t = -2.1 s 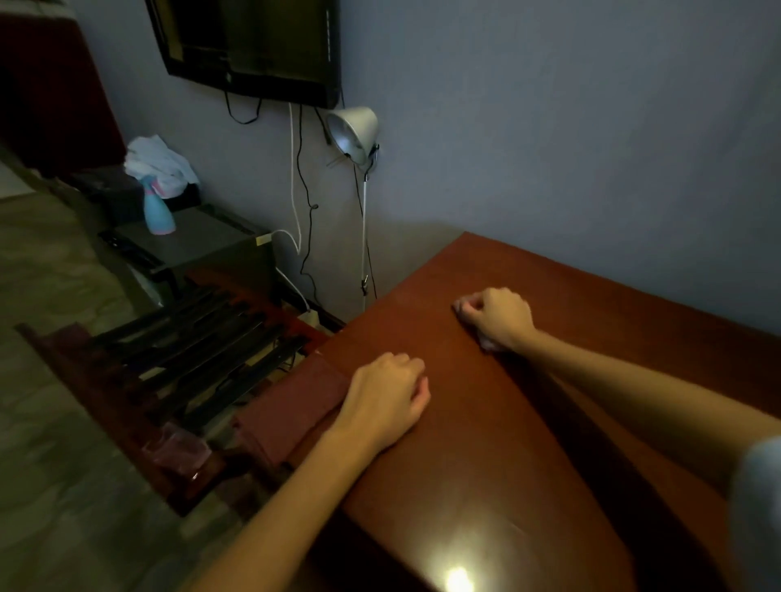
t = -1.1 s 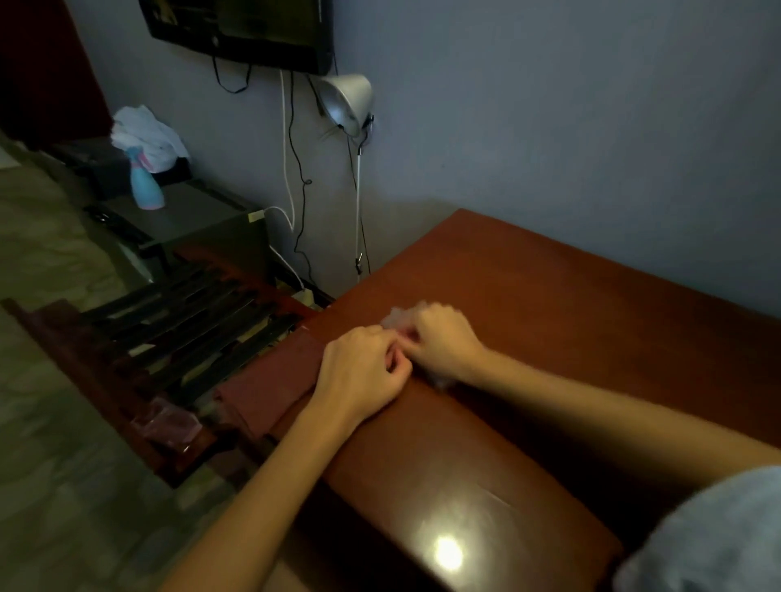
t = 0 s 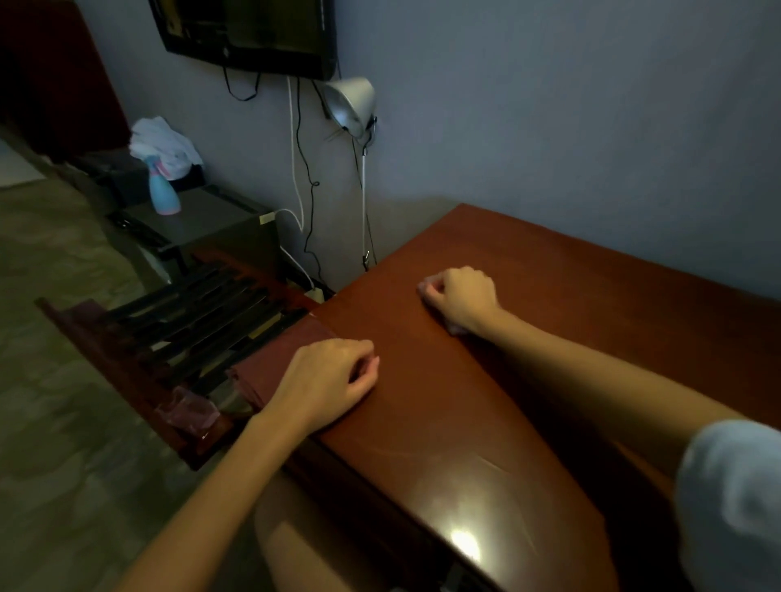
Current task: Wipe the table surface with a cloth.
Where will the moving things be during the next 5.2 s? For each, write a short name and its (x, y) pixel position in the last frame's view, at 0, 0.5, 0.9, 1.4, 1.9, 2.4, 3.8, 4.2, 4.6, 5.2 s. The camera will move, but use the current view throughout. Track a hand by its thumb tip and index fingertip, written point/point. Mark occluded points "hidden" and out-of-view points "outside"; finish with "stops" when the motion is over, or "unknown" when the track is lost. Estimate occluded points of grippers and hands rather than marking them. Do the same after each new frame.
small grey-purple cloth: (444, 309) (486, 307) (451, 335) (458, 284) (532, 256) (536, 270) (529, 264) (529, 239) (596, 270) (578, 286)
left hand: (376, 355)/(361, 374) (418, 326)/(407, 344) (418, 333)/(406, 348) (424, 321)/(413, 337) (462, 285)/(454, 296) stops
right hand: (424, 277)/(426, 287) (472, 291)/(495, 310) (426, 329)/(448, 345) (442, 275)/(469, 289) (520, 243)/(533, 259) (520, 260)/(538, 276) (514, 253)/(533, 268) (516, 222)/(525, 241) (580, 255)/(591, 271) (564, 275)/(579, 293)

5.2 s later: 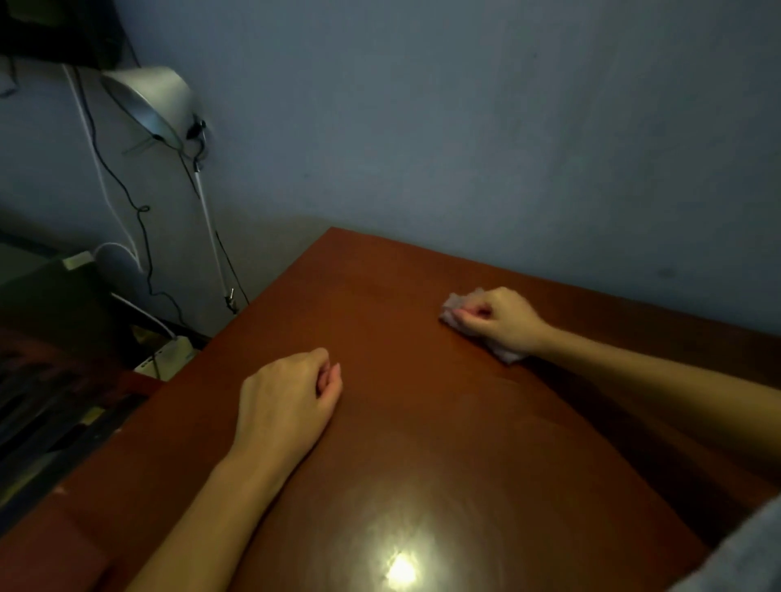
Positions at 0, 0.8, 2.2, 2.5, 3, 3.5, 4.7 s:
small grey-purple cloth: (476, 325) (489, 318) (416, 414) outside outside outside outside
left hand: (338, 364)/(319, 390) (337, 359)/(318, 386) (262, 516)/(234, 566) (256, 521)/(225, 570) (249, 530)/(221, 575) outside outside
right hand: (459, 315)/(478, 332) (466, 301)/(482, 321) (383, 394)/(390, 396) outside outside outside outside

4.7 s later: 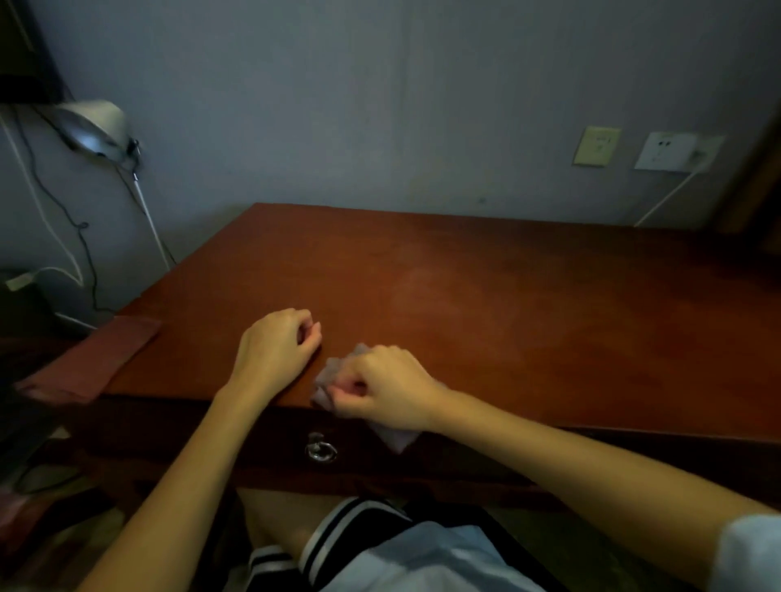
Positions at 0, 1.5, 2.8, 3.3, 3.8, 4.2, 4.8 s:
small grey-purple cloth: (362, 394) (417, 301) (384, 271) (414, 249) (431, 245) (385, 249) (359, 237)
left hand: (318, 324)/(303, 339) (319, 322)/(306, 339) (344, 265)/(334, 275) (369, 252)/(362, 261) (368, 256)/(362, 263) (365, 267)/(358, 265) (367, 258)/(359, 262)
right hand: (331, 387)/(361, 395) (396, 288)/(411, 301) (364, 262)/(388, 271) (399, 237)/(410, 250) (414, 233)/(426, 246) (369, 244)/(389, 255) (345, 230)/(357, 241)

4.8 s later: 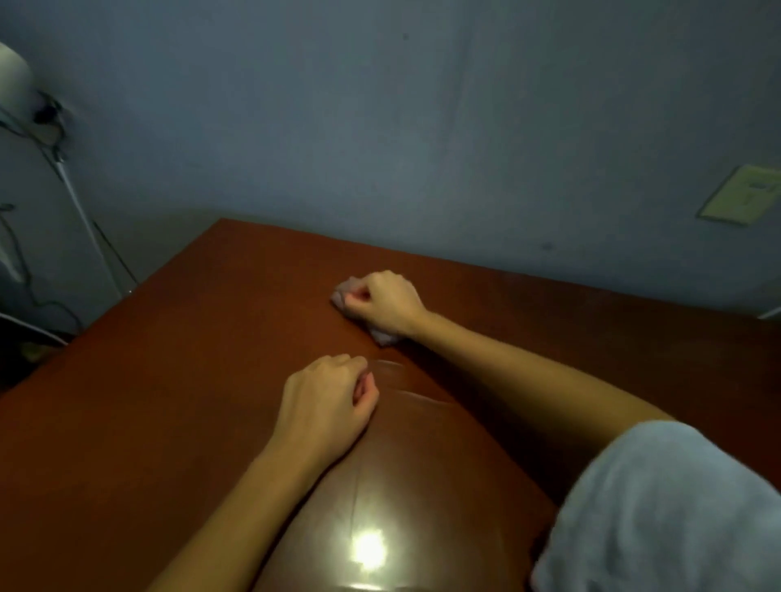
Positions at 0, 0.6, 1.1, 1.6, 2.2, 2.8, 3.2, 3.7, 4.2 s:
small grey-purple cloth: (362, 310) (400, 271) (535, 302) (473, 324) (444, 329) (480, 333) (587, 415) (522, 542) (479, 551)
left hand: (370, 381)/(353, 394) (372, 381)/(354, 393) (409, 354)/(394, 370) (410, 350)/(390, 368) (409, 351)/(392, 368) (408, 347)/(393, 369) (416, 361)/(402, 379) (420, 427)/(405, 448) (409, 505)/(392, 522)
right hand: (343, 299)/(360, 315) (390, 256)/(395, 264) (524, 280)/(535, 302) (456, 305)/(459, 318) (422, 308)/(426, 315) (469, 308)/(469, 313) (571, 384)/(572, 405) (478, 513)/(491, 524) (451, 519)/(446, 498)

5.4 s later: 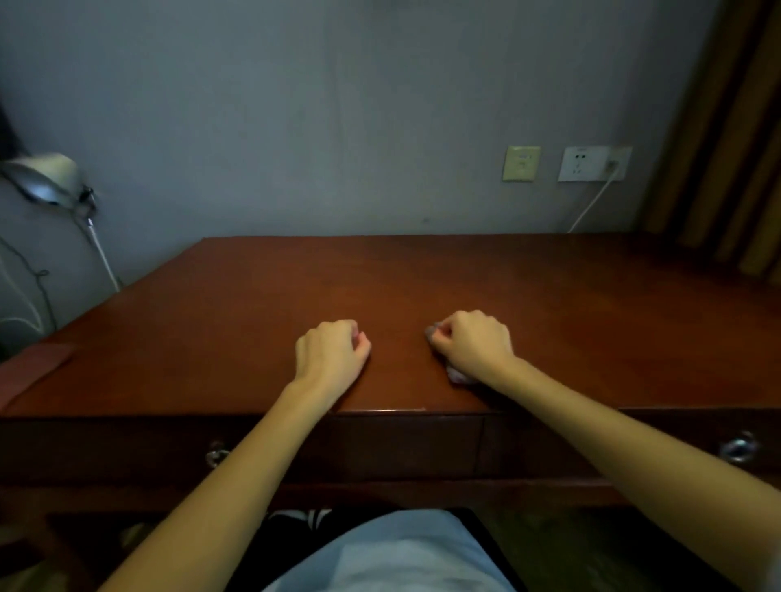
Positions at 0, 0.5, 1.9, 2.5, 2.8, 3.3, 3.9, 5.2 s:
small grey-purple cloth: (451, 356) (494, 391) (600, 367) (570, 375) (520, 321) (597, 325) (589, 312) (512, 287)
left hand: (363, 328)/(356, 342) (362, 328)/(353, 344) (420, 321)/(413, 333) (422, 321)/(414, 333) (421, 319)/(414, 330) (406, 303)/(398, 314) (424, 272)/(418, 283) (422, 271)/(416, 281)
right hand: (429, 324)/(437, 333) (462, 358)/(470, 364) (562, 337)/(576, 338) (530, 351)/(541, 349) (495, 300)/(510, 308) (569, 302)/(581, 309) (562, 291)/(570, 298) (497, 266)/(502, 280)

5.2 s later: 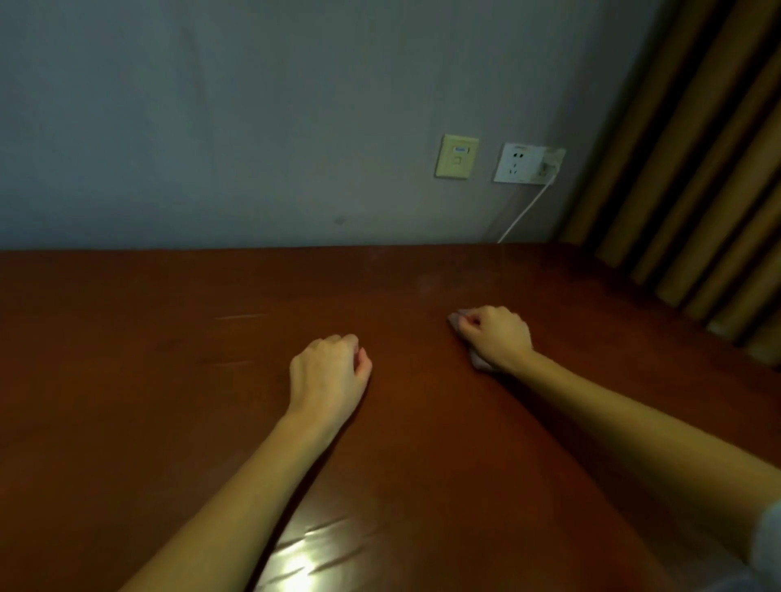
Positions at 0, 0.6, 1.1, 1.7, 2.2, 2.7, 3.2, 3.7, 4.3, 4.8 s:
small grey-purple cloth: (472, 341) (436, 329) (363, 312) (329, 274) (357, 258) (411, 261) (369, 308) (380, 289) (452, 285) (453, 285)
left hand: (363, 341)/(356, 356) (306, 305)/(301, 319) (309, 309)/(302, 321) (309, 308)/(301, 317) (310, 311)/(301, 317) (309, 305)/(300, 315) (309, 301)/(300, 314) (308, 301)/(301, 319) (312, 302)/(305, 319) (313, 304)/(306, 319)
right hand: (455, 314)/(457, 327) (417, 311)/(434, 332) (347, 309)/(367, 316) (312, 265)/(336, 277) (344, 240)/(355, 250) (396, 245)/(408, 262) (348, 300)/(371, 317) (364, 269)/(367, 276) (443, 264)/(445, 271) (438, 265)/(444, 279)

